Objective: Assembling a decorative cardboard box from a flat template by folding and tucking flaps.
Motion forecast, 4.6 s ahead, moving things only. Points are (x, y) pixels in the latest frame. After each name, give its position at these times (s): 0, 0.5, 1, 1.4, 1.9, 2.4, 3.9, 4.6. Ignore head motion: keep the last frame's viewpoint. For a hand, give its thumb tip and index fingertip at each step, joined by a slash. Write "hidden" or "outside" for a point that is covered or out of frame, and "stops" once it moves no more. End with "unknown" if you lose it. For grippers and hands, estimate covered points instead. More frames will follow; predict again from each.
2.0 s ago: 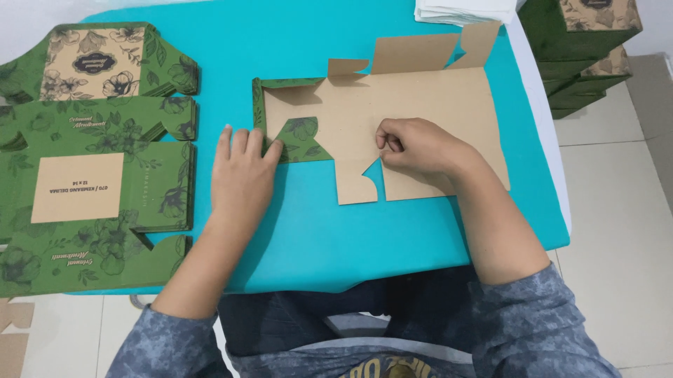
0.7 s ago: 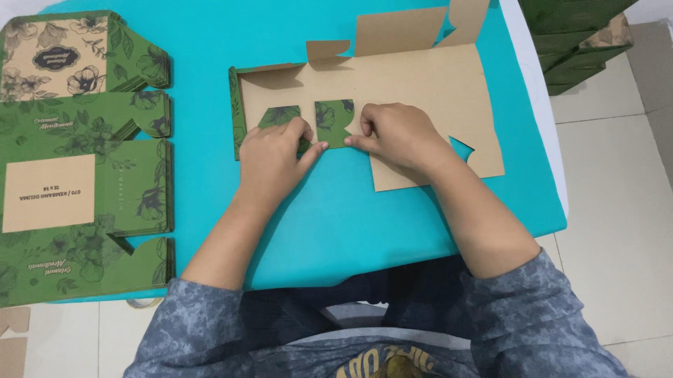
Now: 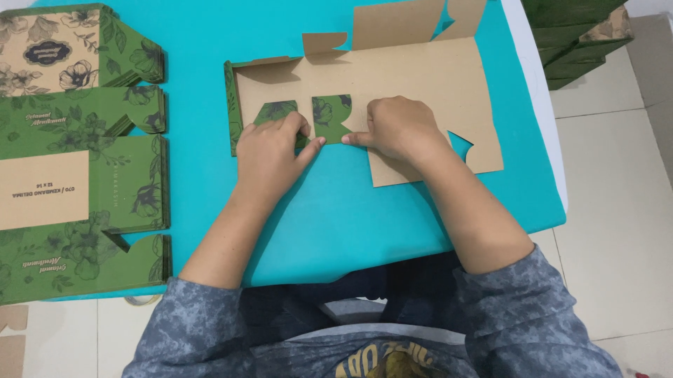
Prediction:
green floral cardboard box: (360, 100) (360, 100) (359, 97) (359, 96) (357, 87) (356, 87) (361, 82) (362, 81)
left hand: (319, 140)/(303, 137) (319, 141)/(303, 138) (323, 141)/(321, 142) (365, 163)/(334, 133) (367, 130)/(333, 126) (375, 134)/(336, 121) (374, 137)/(332, 132) (375, 140)/(356, 128)
right hand: (350, 133)/(377, 133) (366, 132)/(390, 132) (426, 119)/(435, 124) (445, 123)/(443, 122) (446, 136)/(446, 121) (382, 134)/(442, 101) (515, 144)/(494, 124) (481, 119)/(495, 110)

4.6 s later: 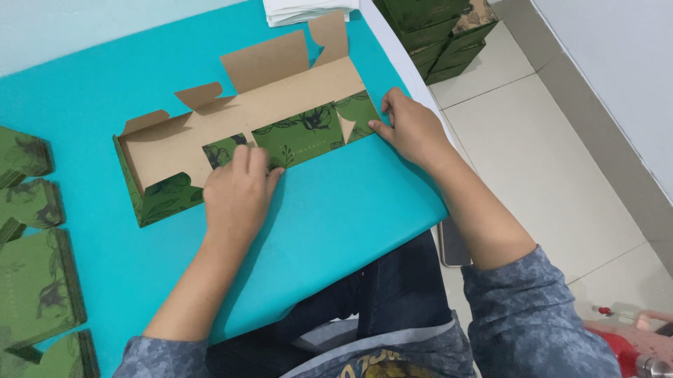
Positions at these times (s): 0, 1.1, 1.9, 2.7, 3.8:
green floral cardboard box: (250, 121) (245, 121) (228, 128) (230, 129) (233, 138)
left hand: (281, 171)/(256, 165) (326, 160)/(332, 138) (291, 144)/(290, 133) (293, 141)/(299, 135) (301, 151)/(301, 153)
right hand: (374, 126)/(384, 115) (385, 125)/(392, 105) (343, 123)/(330, 116) (339, 128)/(322, 123) (337, 137)/(321, 143)

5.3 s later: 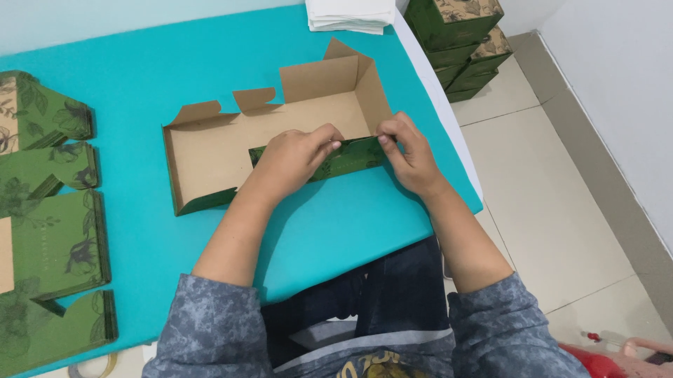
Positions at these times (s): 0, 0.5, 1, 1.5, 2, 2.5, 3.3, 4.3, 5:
green floral cardboard box: (279, 126) (277, 128) (276, 129) (280, 138) (275, 129) (266, 120) (260, 117) (245, 110) (252, 106)
left hand: (336, 143)/(334, 146) (340, 145)/(340, 147) (326, 155)/(338, 145) (348, 151)/(354, 153) (343, 159)/(339, 147) (239, 149)/(241, 134) (251, 161)/(250, 160) (284, 140)/(285, 139) (281, 138)/(285, 133)
right hand: (384, 134)/(375, 138) (381, 132)/(373, 140) (382, 134)/(374, 139) (375, 139)/(371, 141) (368, 142)/(363, 140) (358, 141)/(351, 138) (355, 130)/(344, 128) (334, 129)/(329, 129) (327, 134)/(324, 137)

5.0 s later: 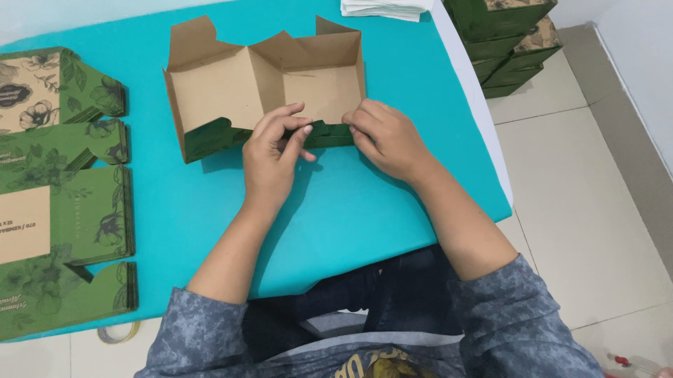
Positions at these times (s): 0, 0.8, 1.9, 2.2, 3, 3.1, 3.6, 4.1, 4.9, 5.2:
green floral cardboard box: (276, 92) (284, 86) (280, 109) (292, 119) (331, 91) (331, 90) (327, 92) stops
left hand: (302, 127)/(307, 122) (321, 131)/(320, 125) (242, 126)/(238, 140) (238, 121)/(255, 136) (284, 154)/(279, 143) (304, 159)/(292, 136) (291, 139)/(285, 135) (289, 139)/(283, 139) (296, 146)/(298, 136) (297, 147)/(298, 136)
right hand: (350, 126)/(347, 128) (351, 126)/(341, 129) (379, 118)/(354, 85) (349, 127)/(340, 115) (343, 123)/(328, 90) (342, 119)/(329, 77) (360, 102)/(349, 100) (366, 106)/(353, 109) (327, 129)/(321, 120) (316, 137)/(310, 128)

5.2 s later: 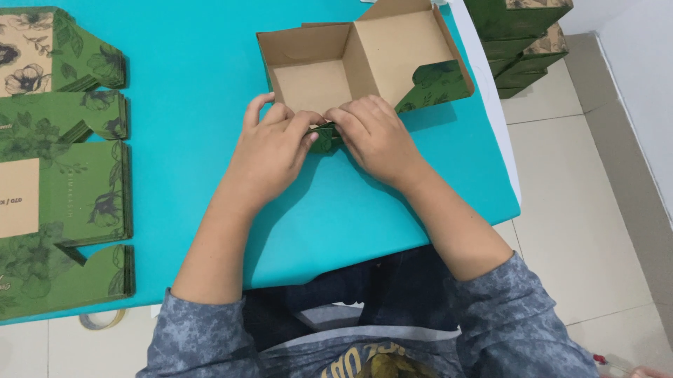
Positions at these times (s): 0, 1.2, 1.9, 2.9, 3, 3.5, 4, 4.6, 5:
green floral cardboard box: (347, 79) (347, 85) (348, 86) (348, 88) (349, 88) (349, 87) (306, 96) (306, 89) (307, 85)
left hand: (313, 134)/(315, 123) (319, 138)/(311, 128) (310, 134)/(297, 130) (316, 126)/(306, 130) (319, 127)/(311, 131) (331, 134)/(321, 119) (212, 76)/(219, 56) (265, 123)/(245, 67) (266, 116)/(254, 74)
right hand: (334, 125)/(329, 115) (336, 128)/(334, 126) (337, 128)/(340, 131) (341, 130)/(342, 133) (341, 132)/(342, 135) (334, 132)/(333, 130) (362, 112)/(351, 120) (397, 52)/(381, 29) outside

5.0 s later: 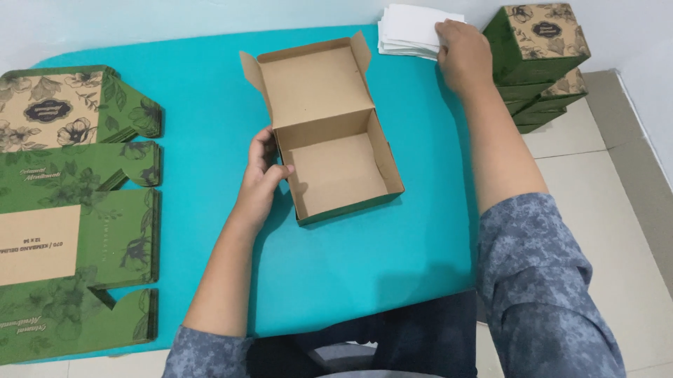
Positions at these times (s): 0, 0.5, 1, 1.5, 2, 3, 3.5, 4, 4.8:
green floral cardboard box: (328, 139) (330, 138) (327, 143) (326, 137) (327, 140) (329, 144) (343, 175) (344, 163) (331, 164)
white paper sheet: (419, 26) (422, 24) (335, 76) (331, 187) (337, 191) stops
left hand: (288, 168)/(278, 128) (289, 167)/(282, 127) (291, 166)/(283, 127) (289, 161)/(283, 120) (286, 159)/(278, 120) (282, 148)/(275, 125) (272, 180)/(268, 118) (272, 146)/(280, 115) (256, 154)/(260, 140)
right hand: (445, 46)/(439, 22) (435, 39)/(435, 31) (360, 118)/(365, 118) (338, 155)/(340, 158) (405, 38)/(362, 30) (416, 50)/(370, 73) (380, 174)/(401, 91) (407, 125)/(384, 101) (399, 153)/(399, 152)

